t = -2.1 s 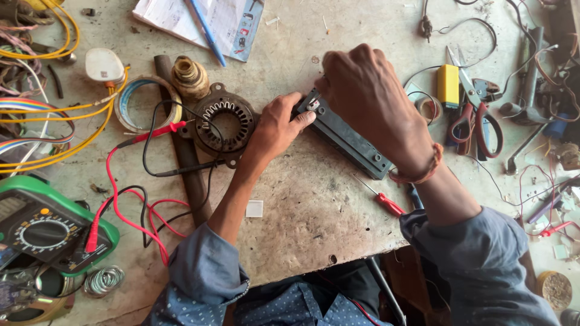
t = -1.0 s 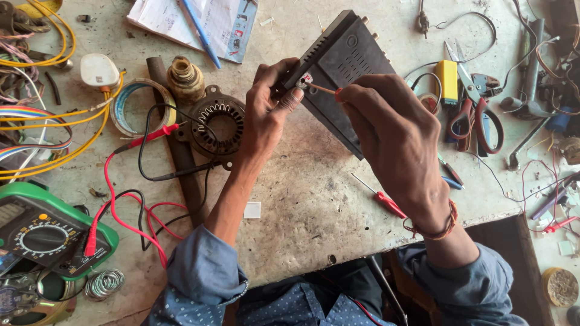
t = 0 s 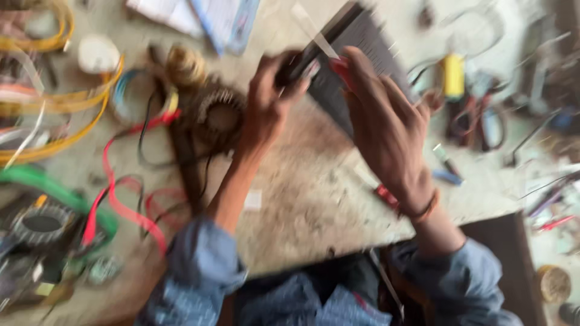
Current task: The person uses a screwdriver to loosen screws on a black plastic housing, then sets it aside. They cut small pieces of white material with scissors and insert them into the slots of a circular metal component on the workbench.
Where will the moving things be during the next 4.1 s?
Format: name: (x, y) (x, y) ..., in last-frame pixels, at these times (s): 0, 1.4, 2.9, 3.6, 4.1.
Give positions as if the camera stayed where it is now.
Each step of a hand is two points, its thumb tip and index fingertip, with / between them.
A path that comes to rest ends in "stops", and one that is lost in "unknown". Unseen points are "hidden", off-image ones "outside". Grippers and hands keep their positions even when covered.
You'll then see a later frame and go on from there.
black plastic housing: (353, 68) (341, 47) (316, 62) (320, 79) (330, 80)
large red-handled screwdriver: (340, 66) (389, 75) (375, 77) (358, 87) (348, 87)
left hand: (308, 79)/(305, 53) (293, 77)/(286, 44) (276, 41)/(261, 6) (276, 59)/(270, 33) (285, 66)/(282, 39)
right hand: (347, 88)/(345, 50) (394, 90)/(402, 77) (376, 95)/(400, 75) (359, 107)/(378, 86) (353, 113)/(372, 89)

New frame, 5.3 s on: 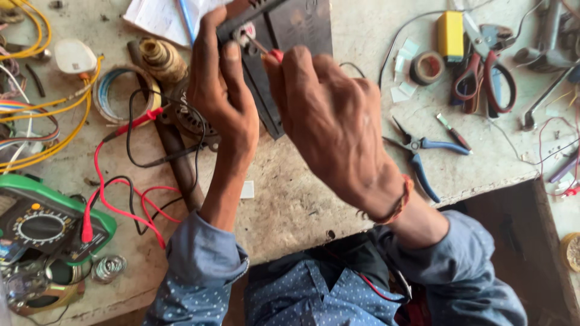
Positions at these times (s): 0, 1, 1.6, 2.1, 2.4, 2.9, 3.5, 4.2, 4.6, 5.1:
black plastic housing: (281, 45) (253, 50) (270, 54) (264, 56) (264, 54) stops
large red-handled screwdriver: (274, 56) (307, 125) (317, 116) (314, 115) (337, 98) (309, 122) (302, 127) (297, 135) (295, 131) (301, 128)
left hand: (229, 47)/(217, 12) (218, 40)/(173, 21) (248, 43)/(195, 22) (243, 44)/(191, 22) (245, 43)/(193, 20) stops
right hand: (269, 67)/(296, 74) (304, 131)/(302, 117) (303, 122)/(301, 115) (294, 119)/(293, 104) (322, 116)/(320, 80) (308, 128)/(310, 114) (306, 147)/(313, 118) (303, 143)/(300, 123) (303, 139)/(312, 134) (312, 139)/(334, 145)

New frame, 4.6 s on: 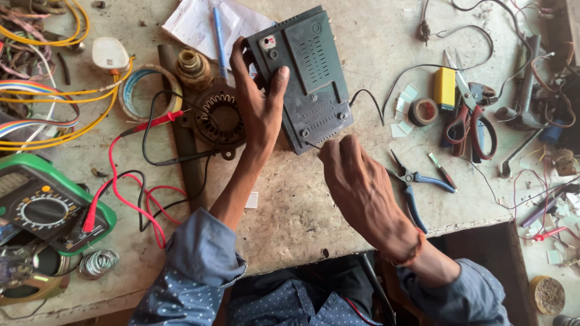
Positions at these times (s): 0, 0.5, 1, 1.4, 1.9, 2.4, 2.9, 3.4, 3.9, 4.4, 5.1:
black plastic housing: (299, 79) (298, 78) (302, 77) (301, 78) (320, 80) (323, 78) (328, 77) (361, 97) (357, 76) (347, 72) (338, 71)
large red-handled screwdriver: (317, 149) (318, 147) (324, 151) (327, 155) (326, 160) (332, 156) (337, 155) (360, 153) (357, 162) (367, 156) (347, 152)
left hand: (284, 70)/(241, 40) (284, 69)/(240, 39) (287, 71)/(244, 40) (289, 72)/(244, 40) (321, 96)/(277, 58) (322, 99)/(279, 62) (330, 100)/(295, 66) (342, 106)/(340, 106) (344, 105)/(327, 73) (344, 105)/(314, 67) (342, 97)/(300, 60)
right hand: (323, 156)/(332, 153) (326, 158)/(345, 166) (323, 156)/(335, 156) (323, 167)/(333, 147) (321, 173)/(336, 149) (333, 162)/(349, 174) (340, 174)/(340, 167) (362, 174)/(372, 166) (359, 175)/(370, 171) (364, 174)/(375, 165) (350, 176)/(356, 162)

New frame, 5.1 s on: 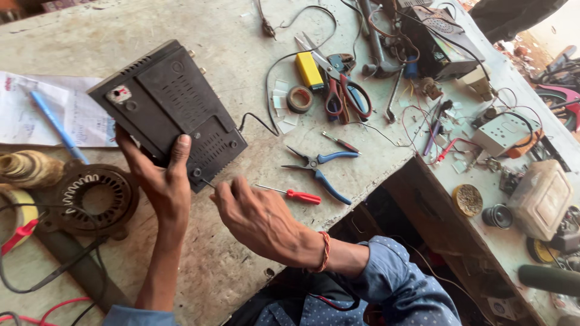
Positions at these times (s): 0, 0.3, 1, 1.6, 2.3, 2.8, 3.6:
black plastic housing: (169, 113) (175, 113) (203, 108) (203, 107) (204, 109) (203, 121) (226, 91)
large red-handled screwdriver: (212, 187) (208, 189) (197, 196) (195, 205) (208, 192) (270, 138) (267, 126)
left hand: (186, 135)/(123, 120) (179, 141)/(129, 123) (170, 147)/(107, 130) (173, 146)/(113, 130) (173, 145)/(112, 131) (173, 143)/(131, 128) (216, 150)/(177, 118)
right hand: (228, 206)/(226, 192) (213, 209)/(221, 196) (195, 206)/(203, 198) (192, 219)/(193, 205) (197, 195)/(214, 192) (268, 143)/(271, 133) (274, 142)/(266, 125)

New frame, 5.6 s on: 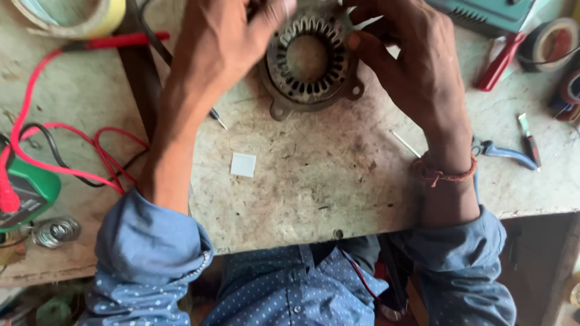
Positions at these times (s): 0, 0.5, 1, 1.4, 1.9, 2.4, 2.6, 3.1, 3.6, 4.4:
circular slotted metal stator: (309, 58) (310, 56) (311, 55) (315, 53) (294, 54) (302, 53) (304, 51) (307, 49) (314, 43) (314, 43)
small white insulation piece: hidden hidden hidden hidden hidden hidden hidden outside outside (346, 25)

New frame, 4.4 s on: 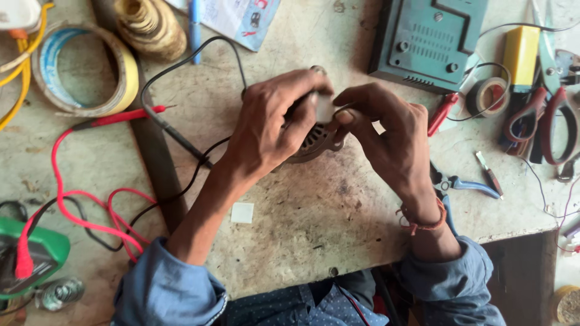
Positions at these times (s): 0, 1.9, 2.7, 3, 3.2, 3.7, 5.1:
red-handled scissors: (550, 80) (560, 106) (338, 100) (330, 108) (329, 104) (324, 112) (326, 138)
small white insulation piece: (324, 109) (317, 101) (280, 54) (285, 51) (286, 49) (269, 43) (279, 57)
left hand: (322, 95)/(327, 97) (316, 83)/(316, 85) (290, 53)/(290, 44) (285, 52)/(290, 43) (284, 53)/(292, 40) (279, 52)/(270, 28) (280, 51)/(270, 55)
right hand: (339, 112)/(342, 102) outside (372, 151)/(329, 110) (359, 156)/(325, 132) (363, 154)/(329, 132) (357, 160)/(320, 137) (353, 197)/(321, 161)

